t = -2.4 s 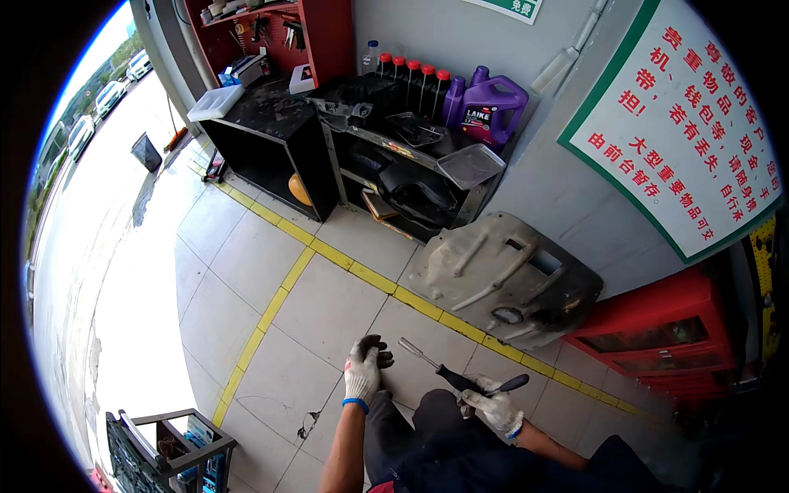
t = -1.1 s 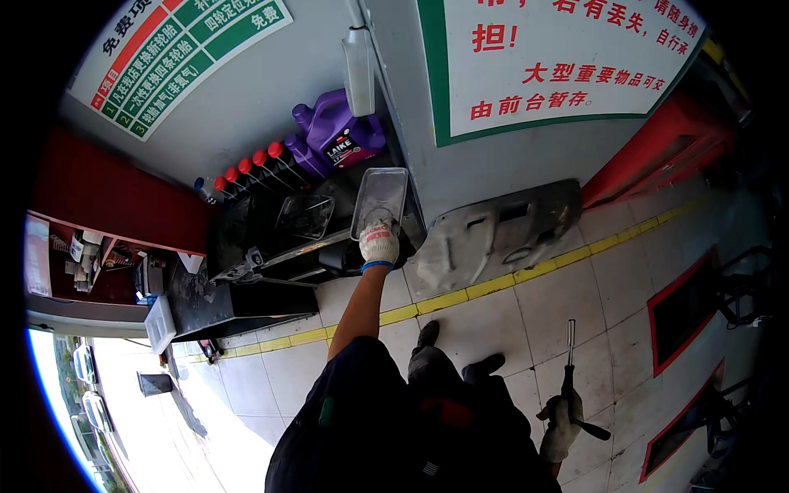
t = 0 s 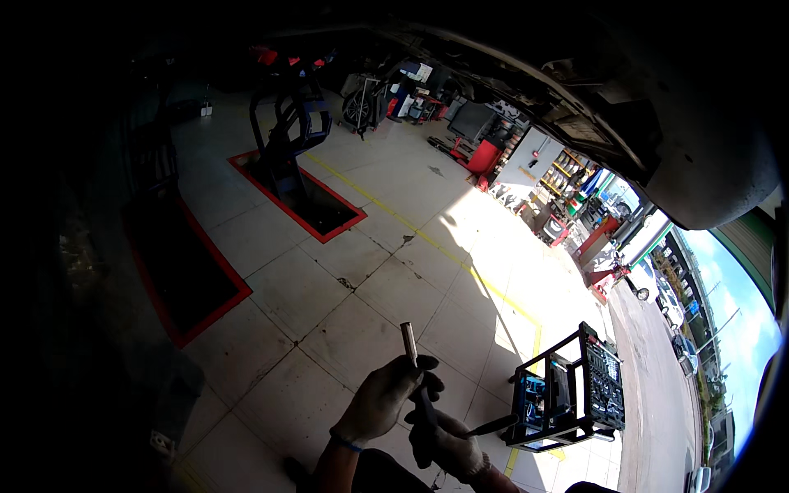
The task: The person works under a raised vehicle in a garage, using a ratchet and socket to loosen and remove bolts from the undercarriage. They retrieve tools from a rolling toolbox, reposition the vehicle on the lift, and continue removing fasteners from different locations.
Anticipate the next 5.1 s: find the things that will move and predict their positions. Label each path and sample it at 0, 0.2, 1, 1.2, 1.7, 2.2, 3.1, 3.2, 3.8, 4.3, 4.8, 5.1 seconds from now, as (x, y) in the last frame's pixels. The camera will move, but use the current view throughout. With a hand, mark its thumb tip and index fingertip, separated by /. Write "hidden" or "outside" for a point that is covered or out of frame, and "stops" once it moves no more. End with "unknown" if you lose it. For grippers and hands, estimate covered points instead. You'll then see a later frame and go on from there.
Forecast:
T-handle socket wrench with black grips: (423, 397) (460, 343) (471, 249) (460, 239) (463, 230) (446, 234) (361, 244) (361, 239) (421, 239) (479, 288) (482, 302) (485, 302)
left hand: (414, 365)/(427, 360) (417, 269)/(412, 252) (499, 15)/(491, 9) (470, 26)/(474, 4) outside (477, 2)/outside (334, 217)/(336, 213) (346, 219)/(346, 211) (425, 208)/(427, 202) (551, 92)/(548, 77) (564, 97)/(568, 87) (566, 93)/(572, 94)
right hand: (439, 426)/(410, 420) (458, 364)/(438, 360) (475, 275)/(462, 277) (463, 262)/(449, 265) (457, 266)/(451, 261) (437, 271)/(432, 264) (363, 257)/(358, 260) (368, 258)/(363, 260) (420, 262)/(414, 259) (471, 295)/(465, 297) (469, 311)/(468, 310) (465, 308)/(469, 308)

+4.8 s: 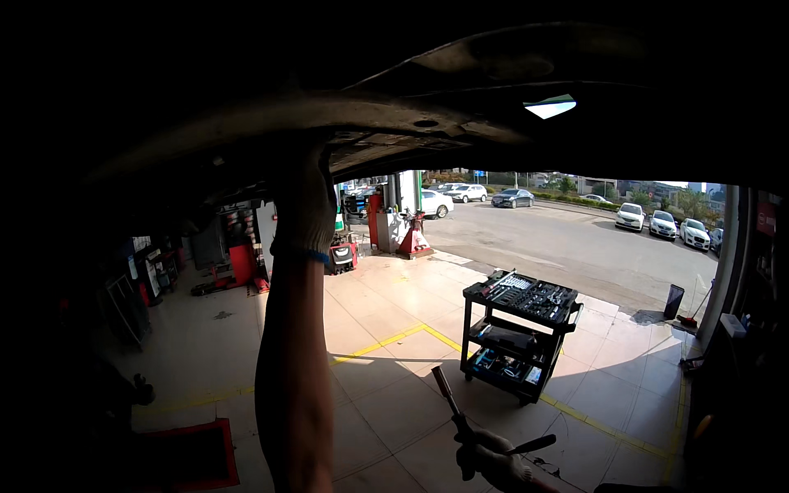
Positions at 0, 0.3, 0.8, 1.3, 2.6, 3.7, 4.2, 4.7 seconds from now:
T-handle socket wrench with black grips: (462, 426) (486, 434) (465, 377) (438, 354) (529, 380) (530, 381) (545, 394) (498, 389)
left hand: (321, 137)/(314, 119) (315, 130)/(318, 125) (475, 275)/(463, 231) (385, 251)/(406, 236) (361, 40)/(359, 14) (363, 57)/(351, 60) (355, 64)/(348, 44) outside
right hand: (472, 449)/(460, 442) (494, 465)/(476, 450) (479, 419)/(458, 393) (454, 391)/(441, 354) (562, 438)/(530, 388) (550, 420)/(521, 382) (579, 441)/(536, 387) (521, 422)/(501, 389)

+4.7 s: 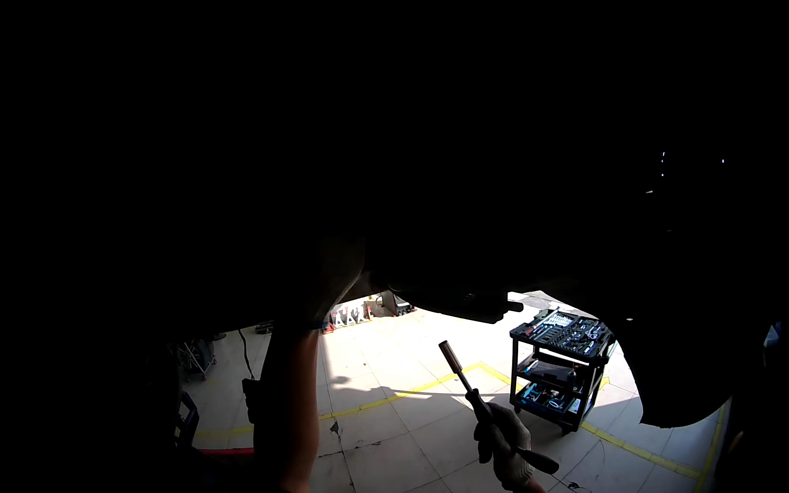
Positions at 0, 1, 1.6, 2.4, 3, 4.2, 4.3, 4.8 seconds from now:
T-handle socket wrench with black grips: (481, 408) (465, 404) (474, 398) (479, 420) (507, 415) (482, 424) stops
left hand: (360, 223)/(352, 183) (411, 254)/(403, 240) (427, 227)/(418, 212) (402, 228)/(403, 197) (430, 193)/(429, 163) (321, 251)/(265, 201) (320, 247)/(264, 193) (336, 251)/(274, 187)
right hand: (490, 427)/(485, 409) (476, 419)/(467, 407) (486, 407)/(475, 399) (500, 438)/(485, 422) (533, 437)/(510, 424) (500, 436)/(488, 426) stops

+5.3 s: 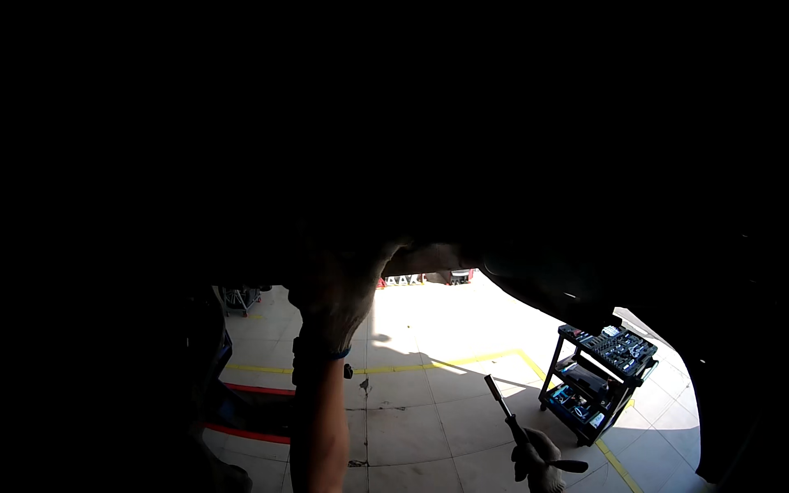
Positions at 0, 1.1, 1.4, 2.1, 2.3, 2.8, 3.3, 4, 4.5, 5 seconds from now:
T-handle socket wrench with black grips: (518, 431) (519, 431) (511, 435) (509, 439) (503, 439) (505, 443) (490, 447) (481, 449) stops
left hand: (368, 230)/(334, 179) (434, 266)/(413, 245) (385, 244)/(384, 207) (604, 301)/(602, 210) (597, 315)/(590, 213) (380, 254)/(385, 216) (377, 248)/(357, 215) (306, 321)/(281, 303) (307, 331)/(295, 314) (250, 376)/(230, 351)
right hand: (530, 449)/(520, 440) (532, 448)/(522, 436) (523, 445)/(511, 438) (516, 465)/(513, 440) (510, 466)/(507, 441) (517, 468)/(512, 451) (503, 471)/(498, 453) (491, 463)/(484, 451) (485, 459)/(479, 451) (485, 460)/(477, 454)

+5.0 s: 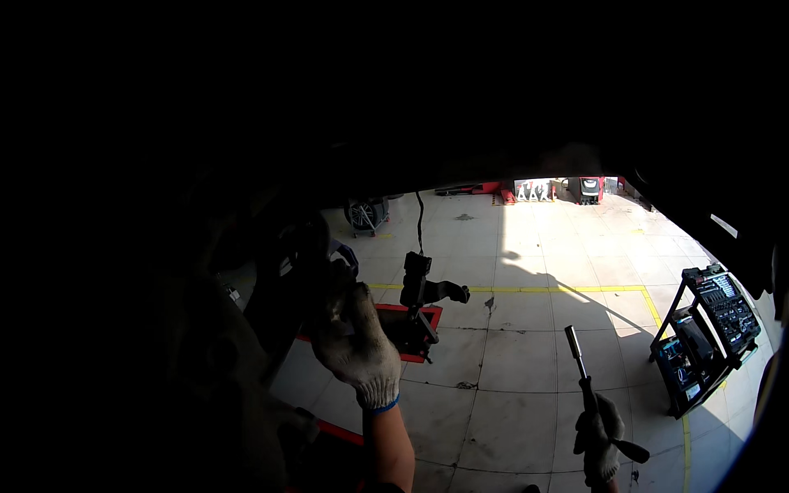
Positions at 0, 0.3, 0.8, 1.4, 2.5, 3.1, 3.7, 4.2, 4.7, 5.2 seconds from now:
T-handle socket wrench with black grips: (590, 398) (589, 397) (592, 397) (590, 391) (581, 394) (578, 391) (535, 429) (577, 452) (703, 406) (746, 338)
left hand: (362, 290)/(341, 264) (364, 321)/(338, 288) (369, 347)/(342, 319) (349, 381)/(329, 349) (387, 428)/(377, 399) (428, 417)/(412, 399) (495, 410)/(483, 395) (534, 415)/(542, 414) (685, 375)/(693, 381) (698, 356)/(695, 360)
right hand: (597, 410)/(590, 401) (596, 403)/(588, 396) (598, 405)/(591, 395) (596, 399)/(588, 391) (587, 402)/(579, 396) (588, 399)/(575, 394) (550, 443)/(533, 441) (588, 452)/(560, 464) (700, 422)/(687, 425) (744, 352)/(741, 355)

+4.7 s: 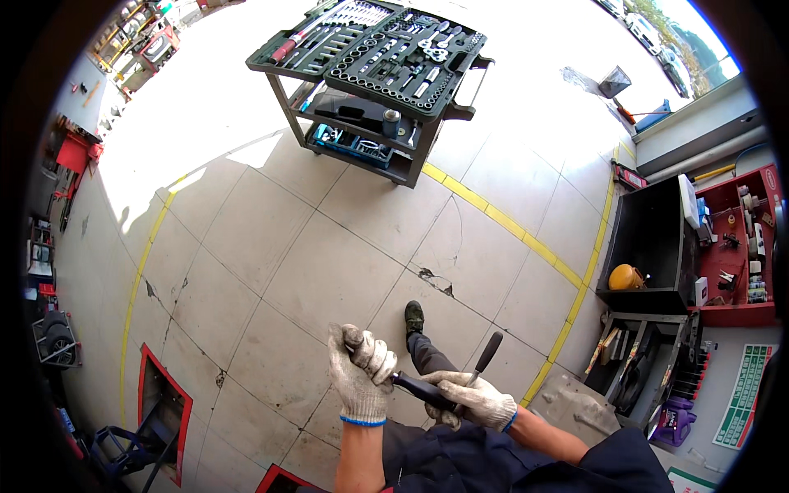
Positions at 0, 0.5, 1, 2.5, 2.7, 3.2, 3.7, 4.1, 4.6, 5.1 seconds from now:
T-handle socket wrench with black grips: (419, 389) (467, 90) (408, 57) (414, 62) stops
left hand: (327, 329)/(352, 344) (342, 208)/(345, 209) (303, 370)/(309, 372) (370, 402)/(387, 403) (327, 363)/(339, 367) (260, 255)/(270, 266) (271, 260)/(280, 273) (270, 185)/(274, 197) (337, 103)/(342, 107) (313, 157)/(313, 165)
right hand: (441, 384)/(418, 384) (480, 110)/(472, 110) (422, 61)/(420, 71) (458, 68)/(461, 78) (451, 51)/(451, 55) (400, 48)/(396, 48) (382, 57)/(388, 58) (378, 50)/(386, 48) (366, 92)/(363, 107) (472, 87)/(471, 87)

